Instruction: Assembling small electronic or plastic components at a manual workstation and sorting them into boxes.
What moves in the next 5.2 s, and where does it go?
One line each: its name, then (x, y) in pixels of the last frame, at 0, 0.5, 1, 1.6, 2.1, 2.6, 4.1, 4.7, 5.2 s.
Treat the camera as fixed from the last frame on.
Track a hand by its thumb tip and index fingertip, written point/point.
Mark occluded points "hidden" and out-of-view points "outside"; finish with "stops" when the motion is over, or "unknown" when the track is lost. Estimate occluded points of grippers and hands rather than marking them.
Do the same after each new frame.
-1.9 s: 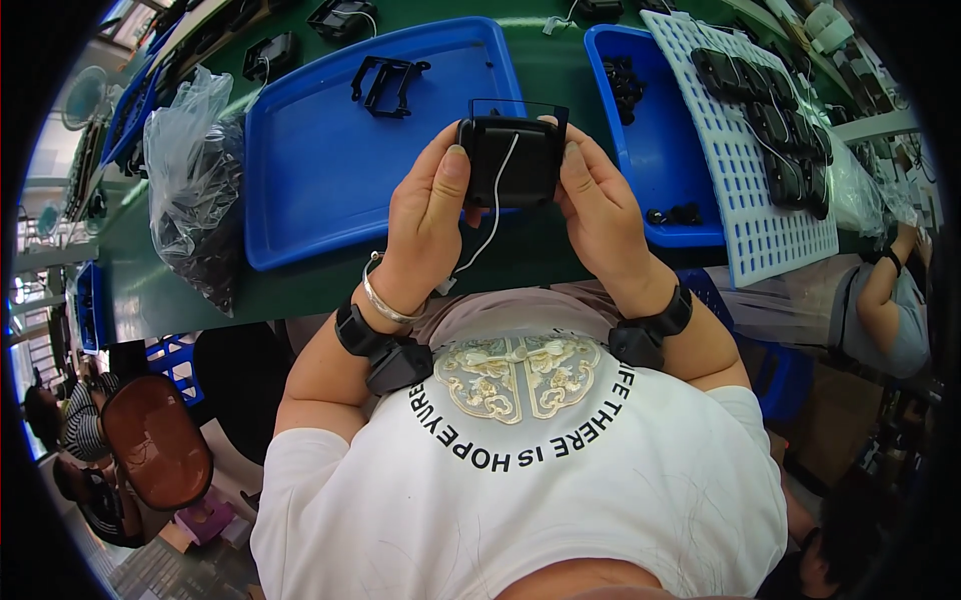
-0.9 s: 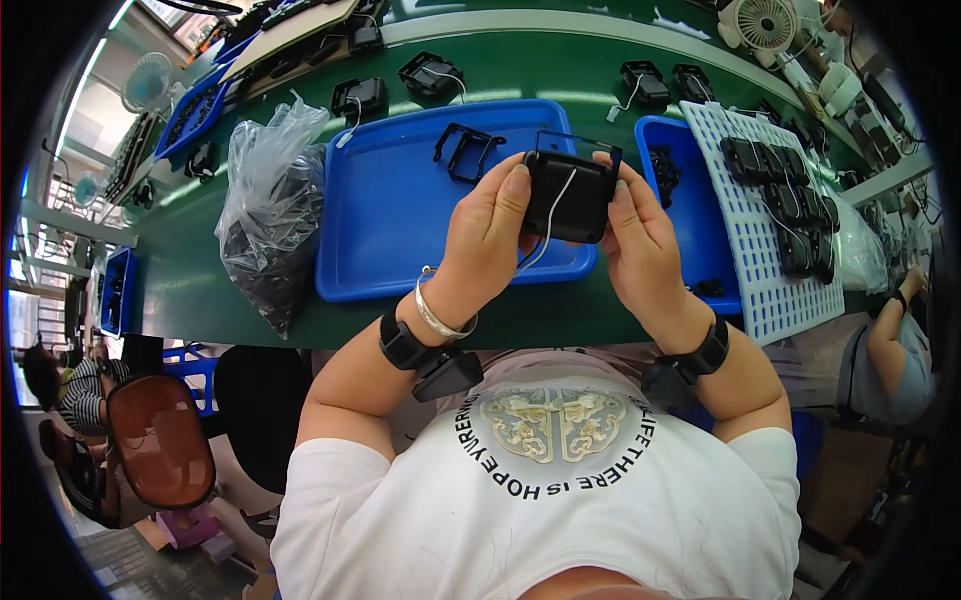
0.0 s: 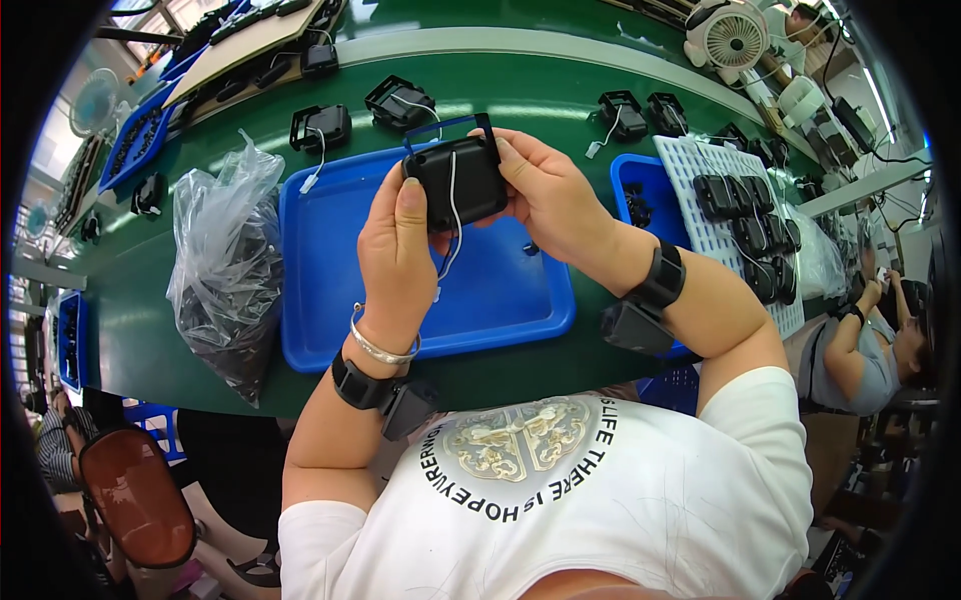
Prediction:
black wired housing with fitted bracket: (456, 180) (474, 141) (546, 86) (592, 99) stops
black housing with white cable: (788, 235) (788, 235) (788, 235) (788, 235) (788, 235) (811, 228) (635, 326) (468, 331) (439, 310)
black U-shaped bracket: (452, 196) (452, 196) (452, 196) (452, 196) (452, 196) (452, 196) (452, 196) (452, 196) (467, 180)
left hand: (413, 180)/(431, 160) (422, 183)/(419, 156) (482, 216)/(453, 167) (508, 233)/(494, 192) (504, 247)/(497, 211) (505, 254)/(503, 222) (577, 359)/(562, 251) (442, 316)/(465, 295) (416, 307)/(437, 283)
right hand: (501, 142)/(465, 138) (516, 105)/(487, 112) (555, 75)/(553, 86) (797, 238)/(796, 224) (800, 229)/(799, 235) (784, 217)/(795, 218) (650, 287)/(640, 243) (450, 158)/(463, 142) (476, 183)/(490, 179)

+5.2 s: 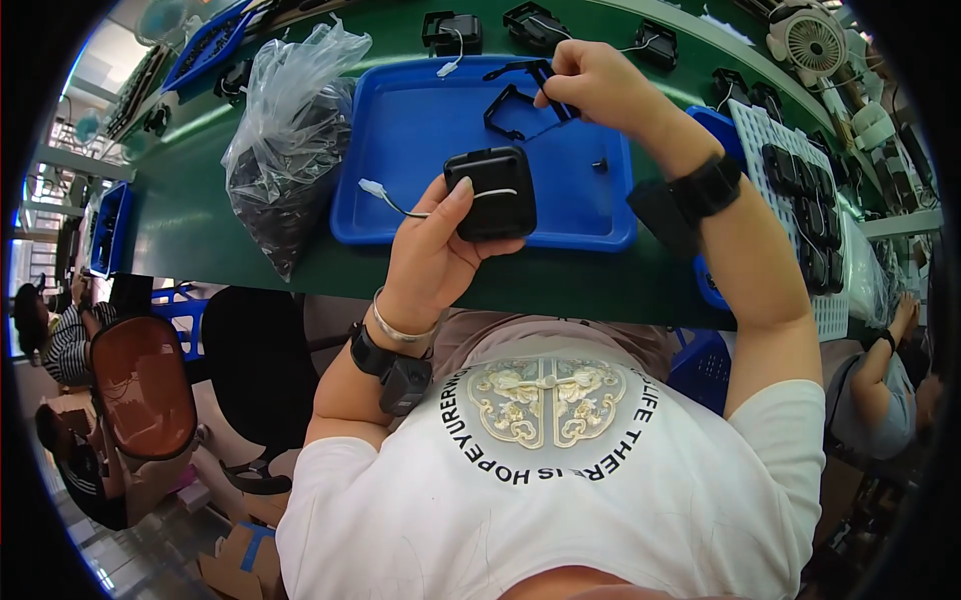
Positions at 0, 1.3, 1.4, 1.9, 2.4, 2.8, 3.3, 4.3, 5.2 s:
black housing with white cable: (490, 193) (562, 212) (557, 204) (499, 160) (538, 143) (540, 161) (536, 171) (580, 185) (573, 192)
black U-shaped bracket: (541, 82) (615, 199) (614, 195) (568, 199) (579, 208) (573, 216) (570, 225) (590, 242) (584, 244)
black knob screw: hidden hidden hidden hidden (690, 267) (710, 240) (706, 226) (649, 190) (668, 197)
left hand: (467, 181)/(493, 167) (554, 190)/(555, 184) (553, 189)/(553, 179) (543, 165)/(528, 132) (584, 147)/(575, 109) (582, 162)/(571, 127) (580, 170)/(566, 130) (611, 182)/(594, 152) (611, 186)/(597, 157)
right hand: (548, 86)/(564, 85) (641, 205)/(632, 208) (629, 206)/(622, 201) (591, 211)/(606, 172) (695, 273)/(692, 260) (713, 249)/(717, 252) (714, 235)/(714, 232) (647, 202)/(656, 179) (664, 212)/(674, 191)

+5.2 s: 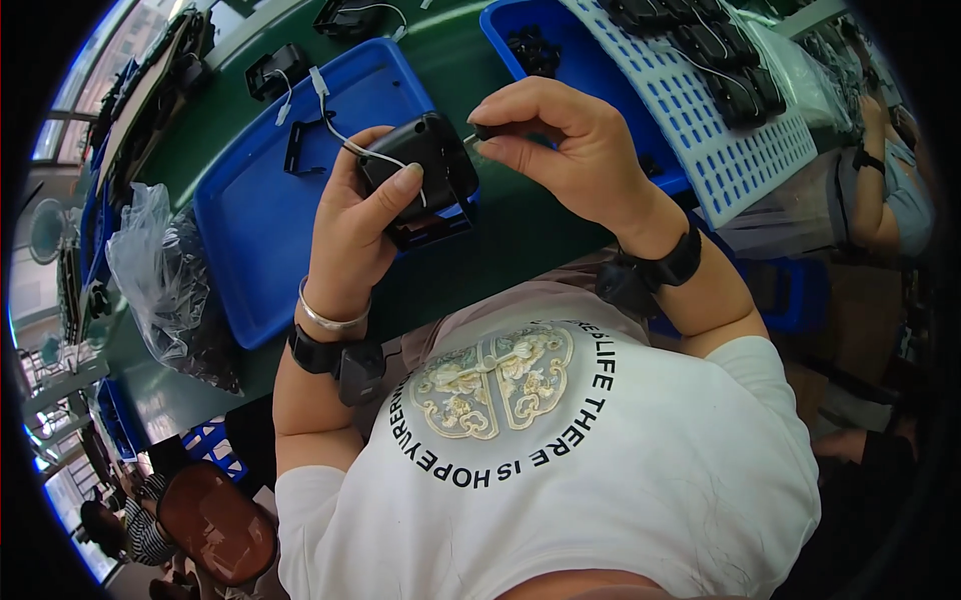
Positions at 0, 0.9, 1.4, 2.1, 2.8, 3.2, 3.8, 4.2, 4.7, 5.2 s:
black housing with white cable: (417, 171) (410, 175) (408, 173) (402, 178) (412, 156) (401, 170) (398, 170) (395, 171) (381, 159) (360, 151)
black U-shaped bracket: (435, 229) (432, 234) (438, 229) (427, 239) (441, 217) (432, 229) (431, 230) (431, 226) (425, 214) (406, 194)
black knob screw: (482, 132) (463, 157) (470, 162) (470, 168) (468, 142) (455, 145) (455, 153) (456, 150) (434, 136) (407, 121)
left hand: (411, 166)/(400, 134) (412, 175)/(395, 136) (432, 191)/(388, 137) (434, 189)/(385, 136) (430, 162)/(392, 125) (425, 175)/(387, 133) (420, 173)/(380, 134) (425, 181)/(379, 135) (408, 163)/(359, 131) (380, 155)/(344, 135)
right hand: (490, 149)/(483, 123) (471, 172)/(470, 144) (475, 184)/(478, 156) (456, 150)/(468, 164) (477, 109)/(467, 118) (460, 138)/(462, 140) (457, 129)/(465, 144) (451, 145)/(470, 146) (459, 156)/(436, 122) (445, 247)/(396, 177)

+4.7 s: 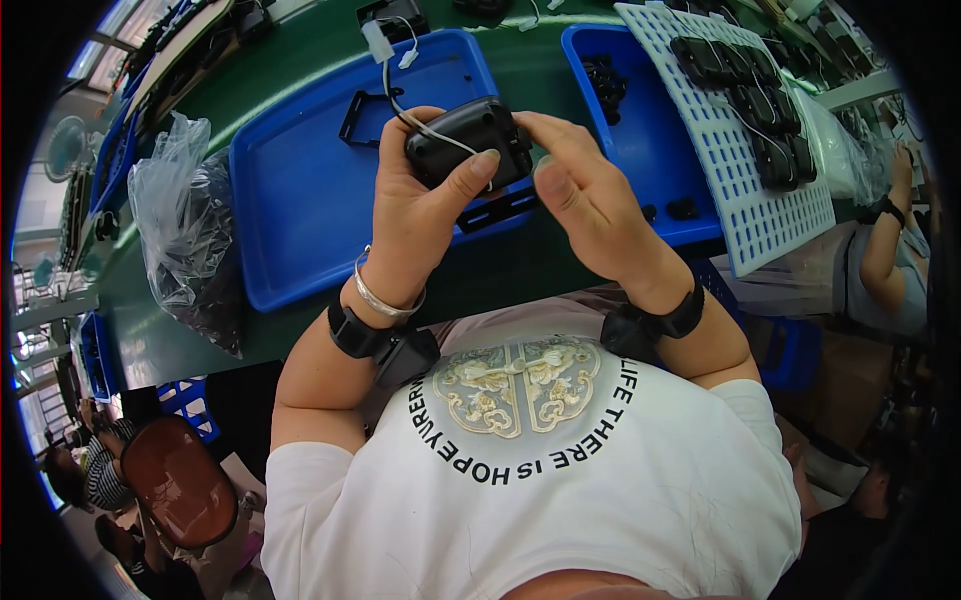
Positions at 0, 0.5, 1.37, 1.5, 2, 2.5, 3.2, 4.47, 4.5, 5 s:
black housing with white cable: (466, 147) (441, 135) (452, 139) (440, 132) (450, 136) (455, 138) (480, 161) (478, 174) (475, 172) (492, 155)
black U-shaped bracket: (497, 210) (477, 187) (490, 186) (485, 174) (494, 178) (498, 184) (508, 226) (491, 117) (487, 114) (471, 94)
black knob screw: (524, 138) (494, 117) (513, 130) hidden hidden hidden (531, 142) hidden hidden hidden
black knob screw: hidden hidden hidden hidden hidden hidden hidden (652, 186) (654, 178) (562, 163)
left hand: (495, 157)/(445, 115) (464, 142)/(425, 115) (464, 149)/(420, 121) (463, 148)/(420, 121) (469, 150)/(428, 125) (474, 157)/(429, 128) (500, 170)/(465, 137) (462, 153)/(481, 125) (459, 146)/(478, 124) (464, 148)/(492, 129)
right hand: (556, 162)/(523, 125) (537, 243)/(489, 166) (535, 196)/(512, 127) (516, 190)/(493, 127) unknown

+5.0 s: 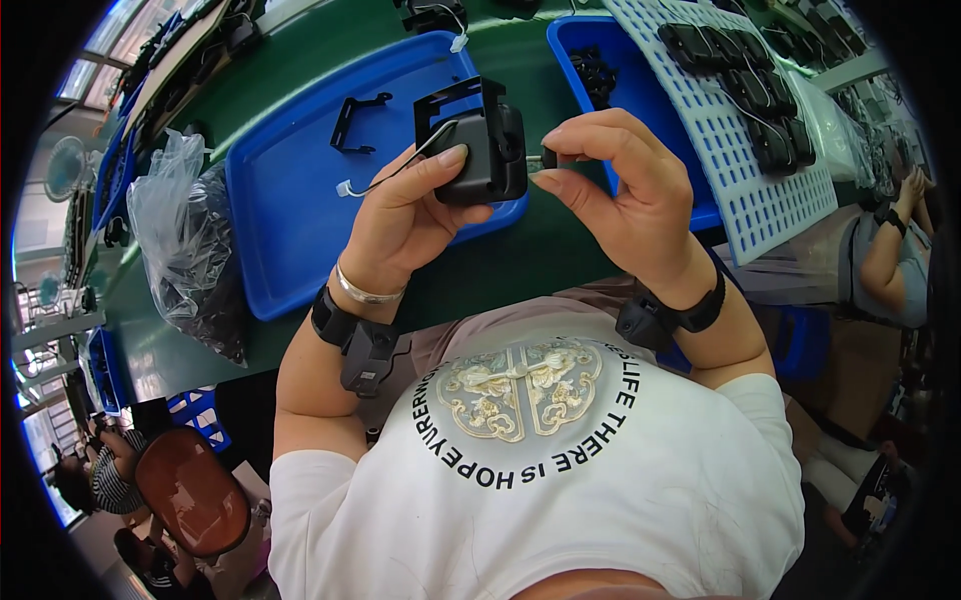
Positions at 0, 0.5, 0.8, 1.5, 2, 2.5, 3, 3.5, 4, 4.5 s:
black U-shaped bracket: (453, 94) (468, 104) (470, 113) (445, 104) (443, 98) (454, 107) (460, 107) (460, 139) (446, 142) (429, 151)
black knob screw: (547, 157) (534, 161) (539, 165) (507, 135) (521, 136) (520, 148) (531, 150) (530, 149) (541, 149) (521, 128)
left hand: (449, 149)/(477, 129) (464, 160)/(477, 124) (490, 175)/(475, 126) (469, 156)/(456, 116) (457, 154)/(448, 116) (478, 161)/(456, 119) (481, 162)/(457, 121) (498, 181)/(467, 136) (496, 187)/(479, 138) (490, 172)/(461, 134)
right hand: (544, 179)/(552, 145) (531, 178)/(542, 148) (530, 173)/(550, 162) (517, 143)/(525, 130) (525, 141)/(529, 136) (517, 157)/(536, 153) (539, 146)/(542, 147) (519, 132)/(535, 157) (546, 155)/(550, 149) (531, 187)/(517, 112)

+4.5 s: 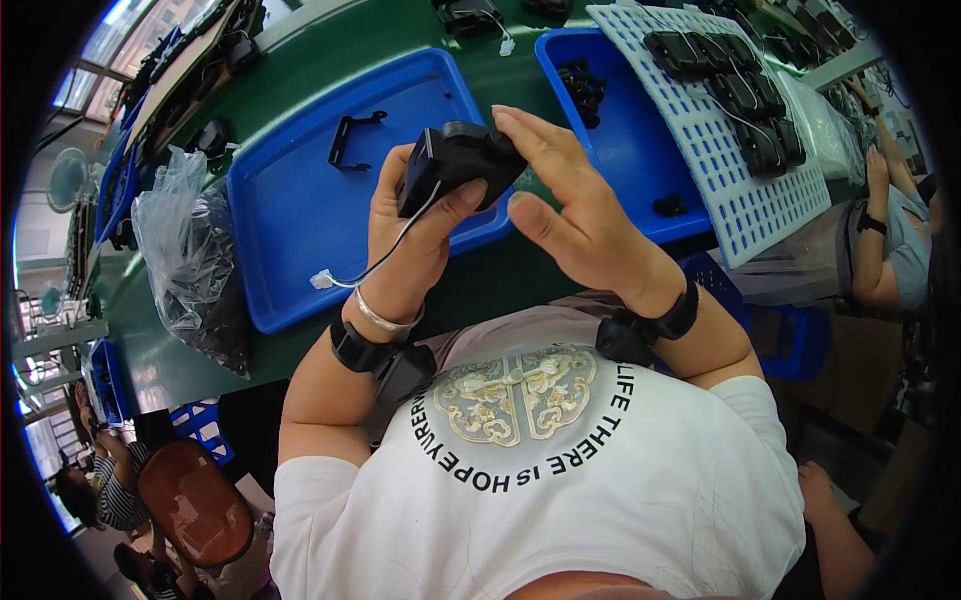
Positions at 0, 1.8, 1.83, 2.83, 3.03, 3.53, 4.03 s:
black housing with white cable: (463, 168) (433, 164) (430, 158) (414, 232) (407, 243) (405, 254) (463, 266)
black U-shaped bracket: (420, 168) (399, 154) (394, 151) (380, 224) (389, 244) (385, 251) (439, 215)
black knob screw: (508, 142) (479, 139) (469, 132) (451, 195) (447, 208) (453, 220) hidden
left hand: (479, 186)/(451, 150) (465, 166)/(428, 145) (466, 168)/(427, 147) (446, 243)/(381, 223) (441, 240)/(378, 233) (434, 254)/(380, 243) (470, 281)/(436, 237)
right hand: (517, 199)/(503, 128) (523, 136)/(494, 113) (528, 156)/(486, 123) (542, 208)/(462, 169) (478, 269)/(456, 201) (489, 235)/(451, 205) (508, 252)/(476, 197)

